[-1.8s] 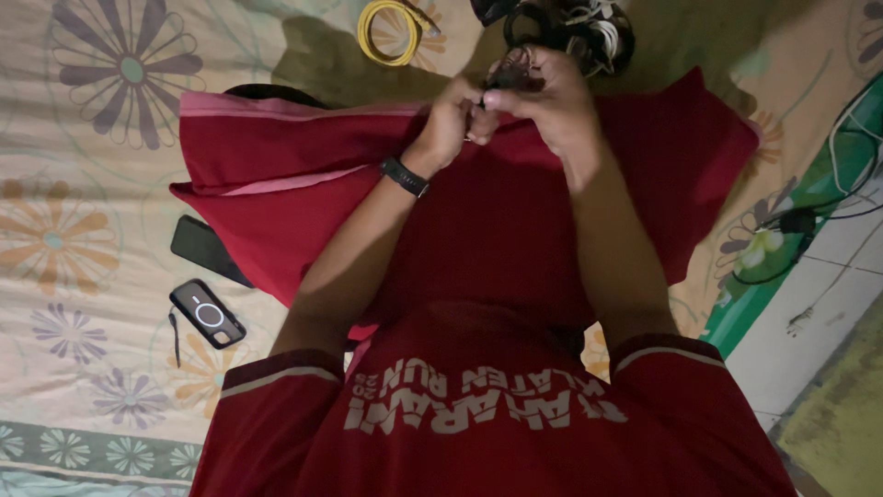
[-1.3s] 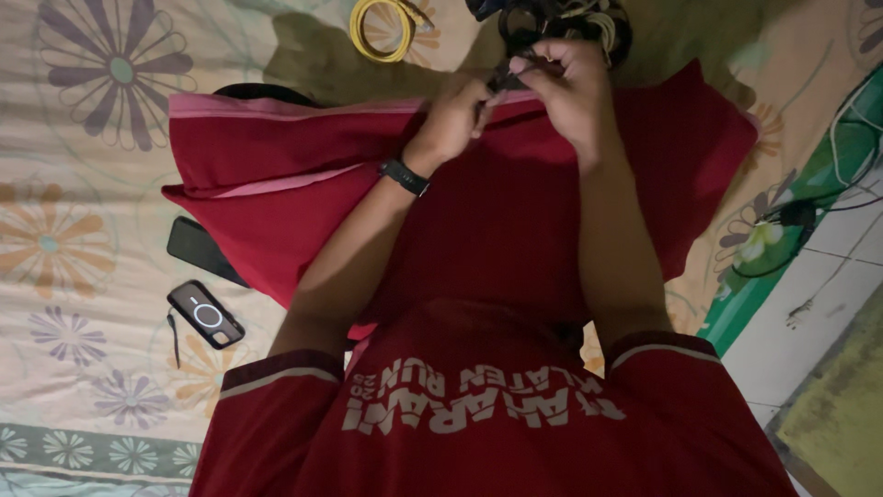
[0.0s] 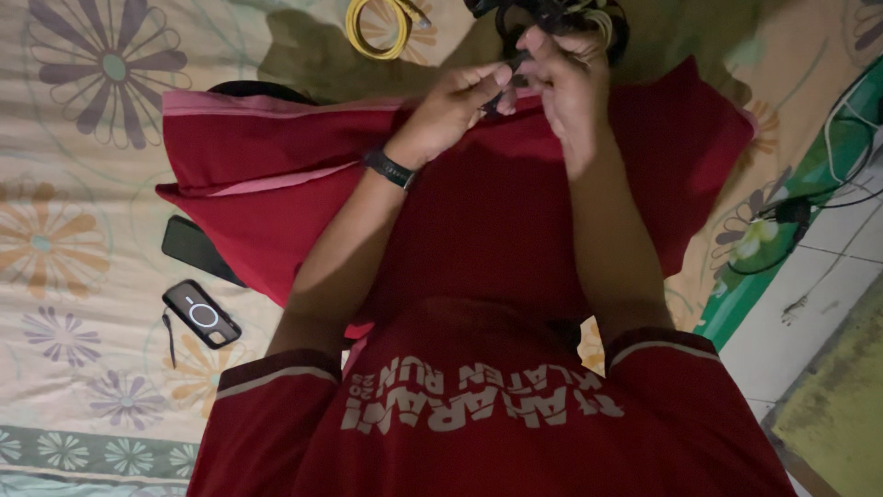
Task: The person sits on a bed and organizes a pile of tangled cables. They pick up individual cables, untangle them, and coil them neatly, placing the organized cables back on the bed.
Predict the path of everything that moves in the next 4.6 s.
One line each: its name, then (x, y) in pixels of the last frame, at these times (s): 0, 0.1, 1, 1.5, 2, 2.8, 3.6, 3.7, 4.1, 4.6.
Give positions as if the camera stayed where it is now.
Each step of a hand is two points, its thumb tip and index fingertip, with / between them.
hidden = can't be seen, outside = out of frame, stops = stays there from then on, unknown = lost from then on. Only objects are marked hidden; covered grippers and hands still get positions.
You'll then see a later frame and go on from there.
black coiled cable: (513, 65) (516, 64) (521, 49) (524, 49) (520, 48) (499, 40) (507, 44) (503, 51) (502, 68) (499, 87)
left hand: (503, 74)/(517, 97) (505, 80)/(522, 91) (497, 71)/(520, 78) (499, 72)/(517, 79) (495, 69)/(508, 88) (477, 56)/(493, 61) (478, 59)/(493, 66) (483, 63)/(494, 82) (490, 73)/(486, 103) (480, 104)/(489, 119)
right hand: (537, 33)/(526, 51) (535, 35)/(524, 53) (523, 53)/(512, 42) (530, 55)/(527, 56) (504, 66)/(497, 65) (502, 56)/(501, 42) (556, 56)/(546, 43) (520, 76)/(527, 34) (517, 66)/(498, 46) (526, 81)/(517, 76)

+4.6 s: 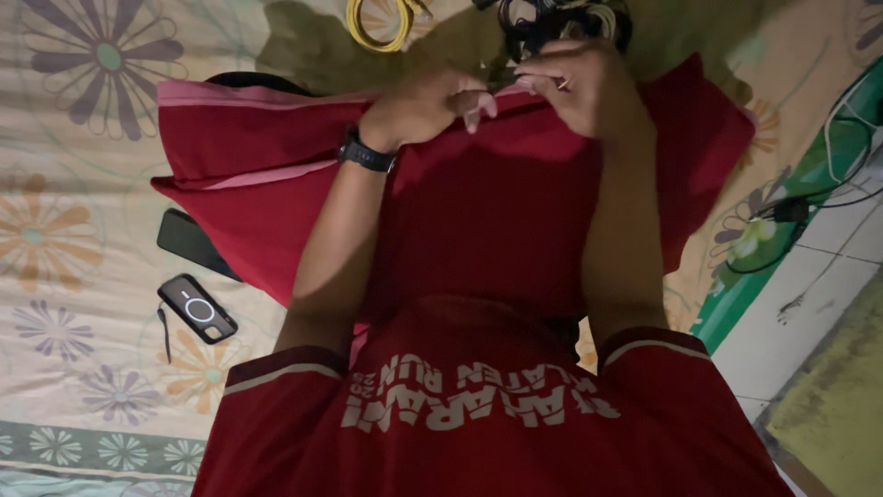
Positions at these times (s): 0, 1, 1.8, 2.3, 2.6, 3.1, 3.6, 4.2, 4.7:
black coiled cable: (499, 80) (450, 45) (445, 34) (475, 29) (480, 43) (484, 45) (479, 44) (489, 38) (501, 46)
left hand: (480, 97)/(489, 113) (434, 27)/(463, 13) (385, 58)/(433, 3) (422, 41)/(471, 3) (462, 30)/(487, 41) (469, 30)/(486, 31) (461, 23)/(473, 22) (486, 46)/(495, 44) (409, 10)/(449, 20)
right hand: (526, 75)/(518, 69) (460, 58)/(462, 41) (445, 64)/(456, 33) (472, 52)/(479, 21) (495, 39)/(493, 40) (494, 39)/(499, 51) (481, 48)/(479, 30) (498, 40)/(494, 26) (507, 35)/(506, 23)

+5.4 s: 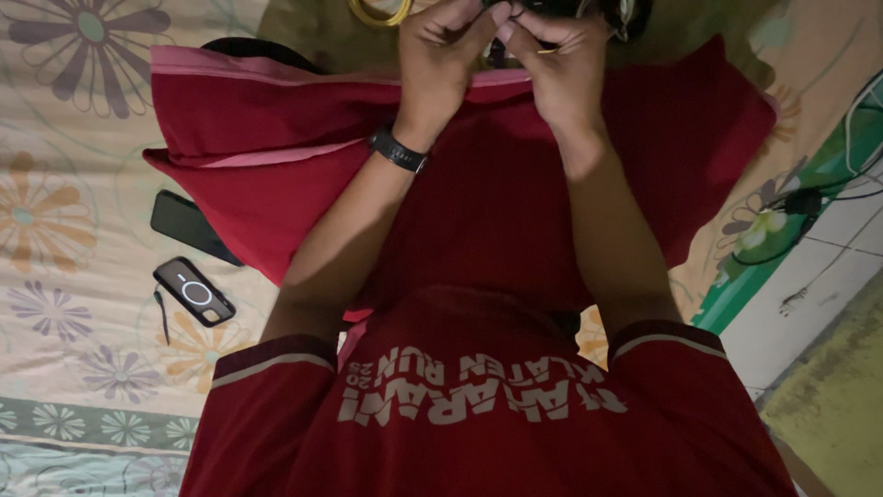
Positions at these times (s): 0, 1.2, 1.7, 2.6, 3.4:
black coiled cable: (498, 17) (498, 25) (505, 20) hidden (503, 38)
left hand: (496, 13)/outside (477, 22)/(489, 13) (494, 39)/(500, 22) (486, 27)/(512, 38) (484, 19)/(501, 23)
right hand: (503, 22)/(503, 6) (520, 30)/(511, 12) (518, 24)/(519, 1) (505, 49)/(499, 3) (534, 55)/(501, 6)

